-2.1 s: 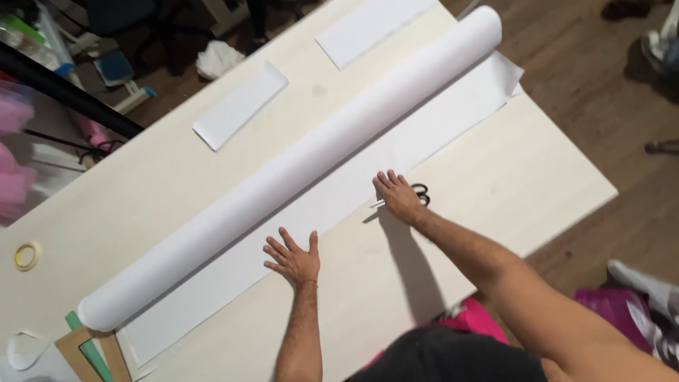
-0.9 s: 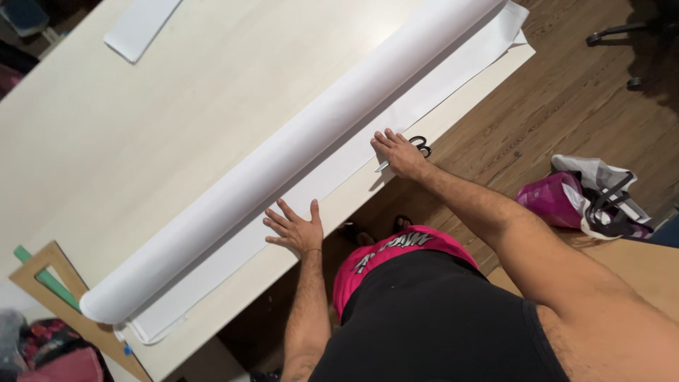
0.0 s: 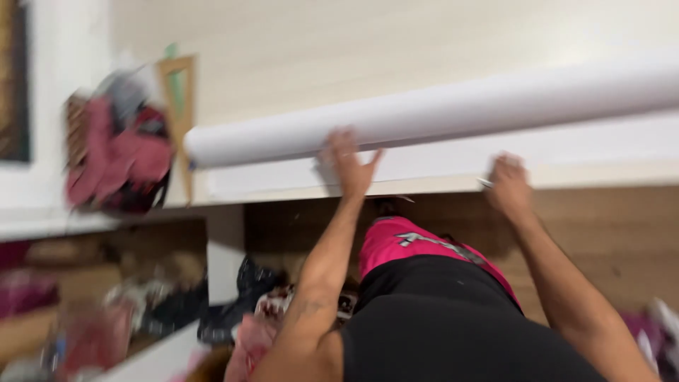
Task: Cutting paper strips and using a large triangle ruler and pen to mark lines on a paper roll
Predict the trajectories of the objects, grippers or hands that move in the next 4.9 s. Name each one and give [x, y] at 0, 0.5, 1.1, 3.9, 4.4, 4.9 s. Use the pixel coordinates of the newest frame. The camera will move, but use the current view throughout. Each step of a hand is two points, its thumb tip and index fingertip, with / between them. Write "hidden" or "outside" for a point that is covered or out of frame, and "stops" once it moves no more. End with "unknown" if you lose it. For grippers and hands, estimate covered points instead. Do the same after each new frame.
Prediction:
white paper roll: [435, 115] [362, 74] outside outside stops
black-handled scissors: [490, 184] [507, 186] [498, 184] [510, 98] stops
left hand: [383, 150]/[352, 128] [378, 46]/[354, 23] outside unknown
right hand: [498, 184]/[497, 170] [502, 185]/[503, 169] [492, 183]/[494, 171] [338, 226]/[362, 230] [345, 233]/[368, 231] [345, 239]/[362, 230]

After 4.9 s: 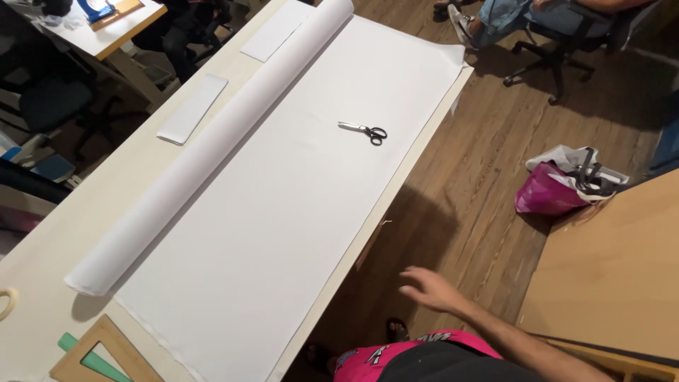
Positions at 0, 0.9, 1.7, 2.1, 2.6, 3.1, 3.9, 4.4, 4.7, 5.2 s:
wooden triangle ruler: [106, 359] hidden [98, 374] [256, 339] [288, 365] [265, 378] [217, 379] [228, 379] outside [217, 380]
right hand: [402, 291]/[400, 275] [358, 284]/[349, 287] [345, 316]/[352, 328] [305, 307]/[310, 320] [309, 337]/[327, 354] [309, 349]/[331, 362] [319, 380]/outside stops

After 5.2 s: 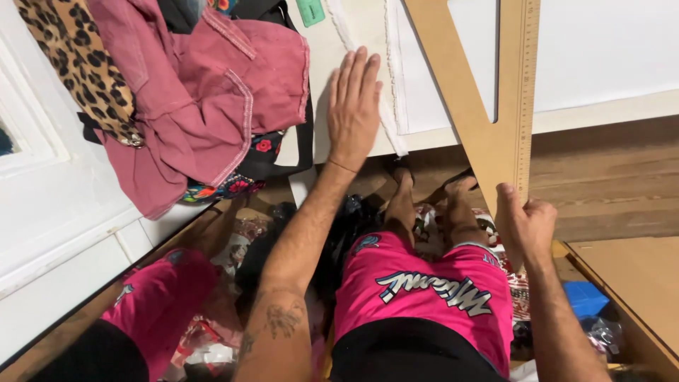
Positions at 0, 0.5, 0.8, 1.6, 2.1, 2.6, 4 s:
wooden triangle ruler: [486, 106] [490, 110] [488, 107] [484, 95] [482, 91] [483, 105] [469, 110]
thin white offcut strip: [366, 69] [347, 58] stops
left hand: [375, 84]/[374, 58] [440, 90]/[428, 50] [474, 113]/[451, 45] [472, 113]/[450, 47] [472, 117]/[449, 49] [467, 128]/[444, 62] [462, 150]/[443, 86]
right hand: [507, 187]/[514, 223] [510, 187]/[509, 219] [508, 187]/[516, 222] [504, 197]/[516, 228] [504, 199]/[515, 227] [511, 184]/[517, 211] [497, 197]/[500, 231]

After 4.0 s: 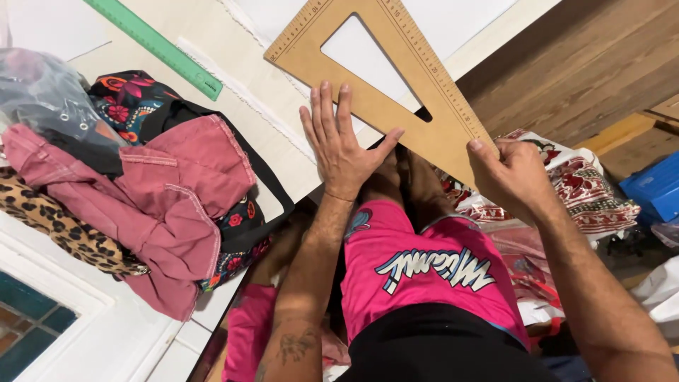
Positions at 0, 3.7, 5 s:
wooden triangle ruler: [393, 85] [385, 84] [426, 63]
left hand: [405, 128]/[346, 86] [399, 136]/[355, 82] [354, 102]/[333, 90]
right hand: [475, 148]/[500, 179] outside [539, 102]/[536, 93]

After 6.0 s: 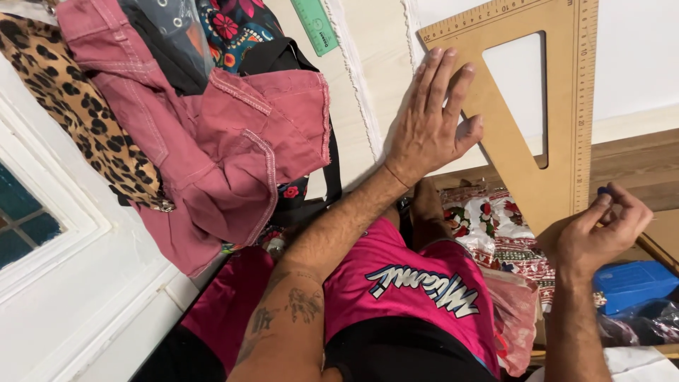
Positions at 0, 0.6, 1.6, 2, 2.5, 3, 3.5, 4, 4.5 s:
wooden triangle ruler: [527, 111] [519, 115] [518, 111] [520, 112] [533, 108] [517, 105] [522, 110] [551, 102] [540, 103]
small blue marking chalk: [604, 191] [593, 194] [603, 193] [598, 194] [645, 5] outside [606, 81] [634, 168] [627, 163]
left hand: [481, 116]/[470, 64] [472, 117]/[459, 70] [512, 140]/[490, 59] [513, 139]/[492, 58] [511, 146]/[487, 54] [510, 148]/[476, 56] [513, 155]/[485, 63] [503, 155]/[489, 68] [512, 148]/[477, 66]
right hand: [611, 196]/[613, 188] [600, 197]/[604, 189] [608, 197]/[610, 191] [605, 199]/[607, 191] outside outside [678, 130]/[670, 127] [637, 174]/[640, 168] [633, 167]/[635, 165]

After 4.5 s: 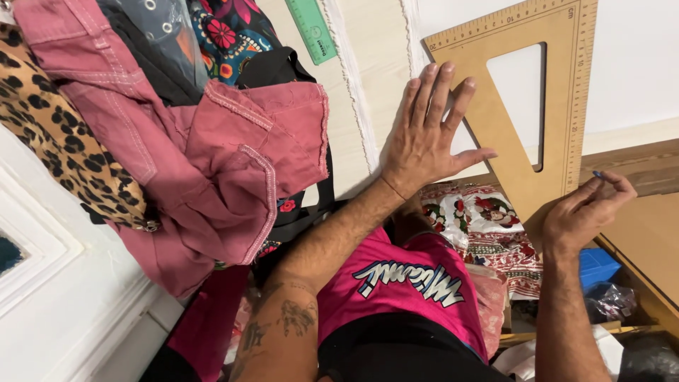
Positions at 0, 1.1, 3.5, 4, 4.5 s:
wooden triangle ruler: [525, 117] [517, 117] [527, 126] [522, 124] [512, 130]
small blue marking chalk: [597, 174] [595, 181] outside hidden hidden
right hand: [603, 178]/[604, 176] [597, 189]/[600, 185] outside unknown

